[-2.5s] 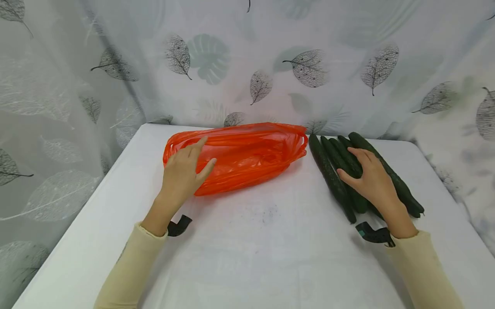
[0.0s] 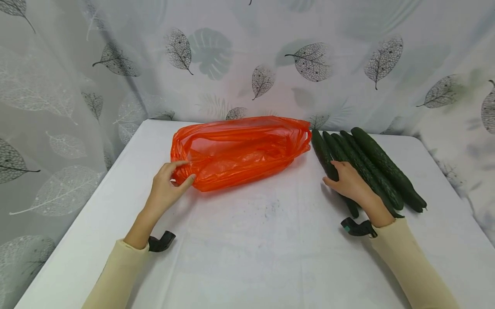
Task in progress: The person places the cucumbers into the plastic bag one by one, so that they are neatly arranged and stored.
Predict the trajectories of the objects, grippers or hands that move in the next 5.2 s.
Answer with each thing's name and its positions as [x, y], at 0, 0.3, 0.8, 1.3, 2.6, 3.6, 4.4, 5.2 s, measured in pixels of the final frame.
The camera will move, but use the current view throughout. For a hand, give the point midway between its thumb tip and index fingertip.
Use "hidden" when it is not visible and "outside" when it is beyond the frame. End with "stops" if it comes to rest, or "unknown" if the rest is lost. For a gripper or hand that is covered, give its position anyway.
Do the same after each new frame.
long slender dark green cucumber: [333, 173] [333, 173] [331, 172] [331, 172] [327, 173] [325, 172] [330, 167] [336, 163]
right hand: [330, 170] [330, 168] [329, 167] [331, 164] [325, 160] [324, 155] [329, 150] [334, 147]

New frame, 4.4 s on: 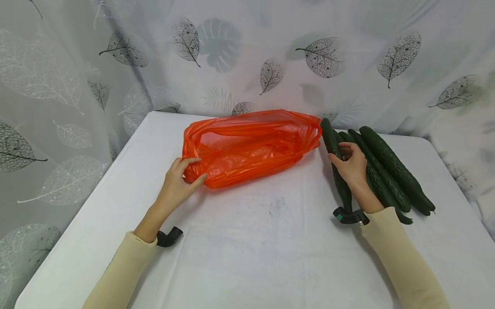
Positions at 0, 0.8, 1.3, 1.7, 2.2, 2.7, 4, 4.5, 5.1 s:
long slender dark green cucumber: [338, 167] [345, 162] [347, 158] [345, 154] [340, 152] [334, 150] [316, 146] [303, 145] [291, 143]
right hand: [337, 149] [343, 147] [343, 143] [338, 143] [331, 144] [322, 145] [305, 145] [295, 145] [281, 143]

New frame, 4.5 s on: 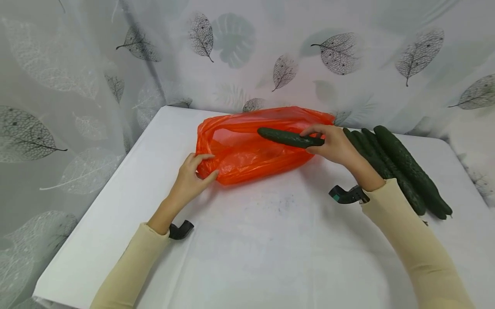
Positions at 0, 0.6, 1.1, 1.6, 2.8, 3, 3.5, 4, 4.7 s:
long slender dark green cucumber: [316, 142] [303, 141] [292, 142] [281, 141] [266, 136] [266, 136] [262, 135] [261, 136] [260, 138]
right hand: [307, 143] [294, 141] [282, 144] [272, 143] [259, 138] [260, 136] [254, 136] stops

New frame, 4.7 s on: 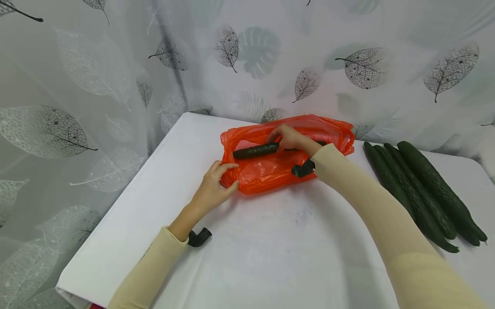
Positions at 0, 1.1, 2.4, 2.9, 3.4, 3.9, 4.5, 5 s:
right hand: [275, 146] [273, 146] [275, 164] [281, 165] [294, 166] [308, 163] [325, 167] [344, 174]

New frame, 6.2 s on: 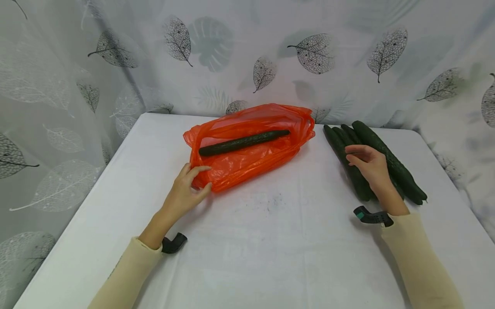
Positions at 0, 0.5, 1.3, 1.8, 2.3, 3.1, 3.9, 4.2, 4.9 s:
thick tapered dark green cucumber: [347, 161] [347, 161] [347, 161] [341, 162] [340, 162] [341, 164] [343, 155] [340, 152] [330, 145]
right hand: [348, 151] [351, 155] [344, 157] [340, 154] [338, 152] [336, 152] [341, 144] [338, 142] [329, 137]

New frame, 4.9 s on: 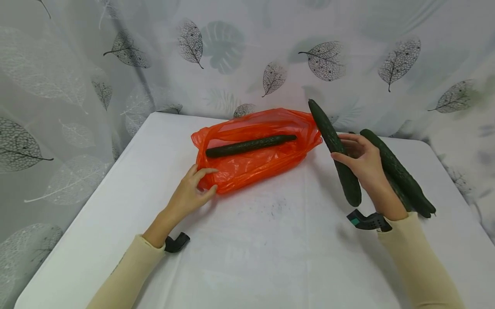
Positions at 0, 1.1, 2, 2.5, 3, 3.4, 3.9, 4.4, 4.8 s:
thick tapered dark green cucumber: [339, 152] [319, 141] [303, 146] [297, 151] [288, 151] [280, 152] [270, 153] [263, 154] [260, 153]
right hand: [338, 143] [320, 135] [303, 143] [295, 152] [286, 153] [281, 154] [270, 155] [262, 158] [258, 157]

